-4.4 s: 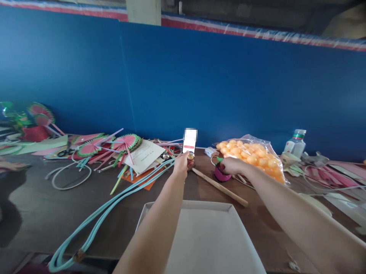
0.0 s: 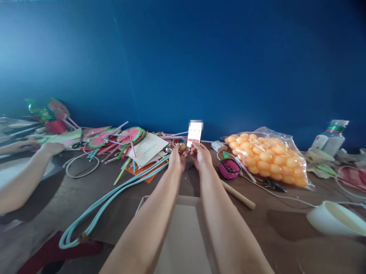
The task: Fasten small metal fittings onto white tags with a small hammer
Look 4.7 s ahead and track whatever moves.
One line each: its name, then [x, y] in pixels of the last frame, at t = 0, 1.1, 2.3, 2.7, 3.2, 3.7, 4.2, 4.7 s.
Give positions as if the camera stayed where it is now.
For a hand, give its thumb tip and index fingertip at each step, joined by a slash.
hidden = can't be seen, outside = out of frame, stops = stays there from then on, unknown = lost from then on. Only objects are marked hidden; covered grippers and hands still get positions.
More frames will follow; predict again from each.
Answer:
right hand: [193, 139]/[194, 144] [187, 145]/[189, 144] [186, 146]/[189, 149] stops

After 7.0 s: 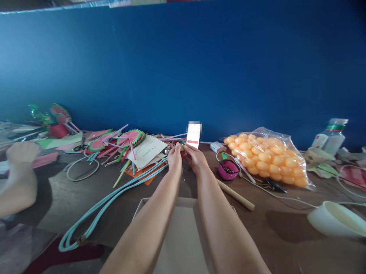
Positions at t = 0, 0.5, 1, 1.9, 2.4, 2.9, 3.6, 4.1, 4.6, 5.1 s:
small wooden-handled hammer: [225, 188] [225, 188] [225, 188] [225, 188] [218, 184] [218, 171] stops
small round brass fitting: [182, 149] [182, 149] [182, 149] [182, 152] [184, 151] [187, 151] [190, 153] stops
left hand: [178, 143]/[182, 146] [178, 142]/[181, 146] [179, 143]/[181, 146] [179, 146]/[181, 148] [181, 146]/[183, 149] [183, 147]/[184, 149] [189, 147]/[189, 149] stops
right hand: [184, 146]/[183, 144] [183, 145]/[182, 144] [184, 145]/[183, 144] [186, 138]/[183, 138] [223, 188]/[223, 182] [229, 183]/[224, 178] stops

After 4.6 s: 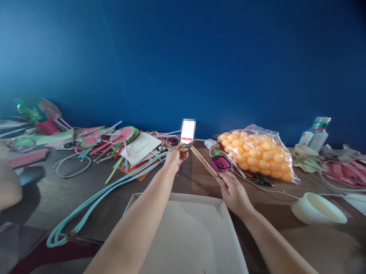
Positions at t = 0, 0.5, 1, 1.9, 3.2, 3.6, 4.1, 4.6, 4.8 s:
small round brass fitting: [184, 149] [184, 148] [185, 147] [186, 141] [187, 144] stops

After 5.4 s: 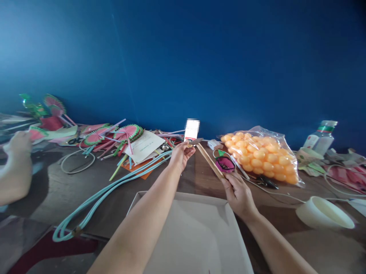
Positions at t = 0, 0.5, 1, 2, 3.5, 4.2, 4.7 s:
small wooden-handled hammer: [213, 166] [211, 167] [211, 166] [216, 163] [212, 166] [211, 170] [212, 177]
small round brass fitting: [190, 146] [190, 146] [191, 145] [191, 144] [190, 147] [182, 147] [184, 144]
left hand: [189, 141]/[188, 142] [188, 141]/[188, 142] [188, 141]/[188, 143] [190, 141]/[190, 143] [189, 142]/[190, 144] [180, 139]/[181, 143] [181, 139]/[183, 143]

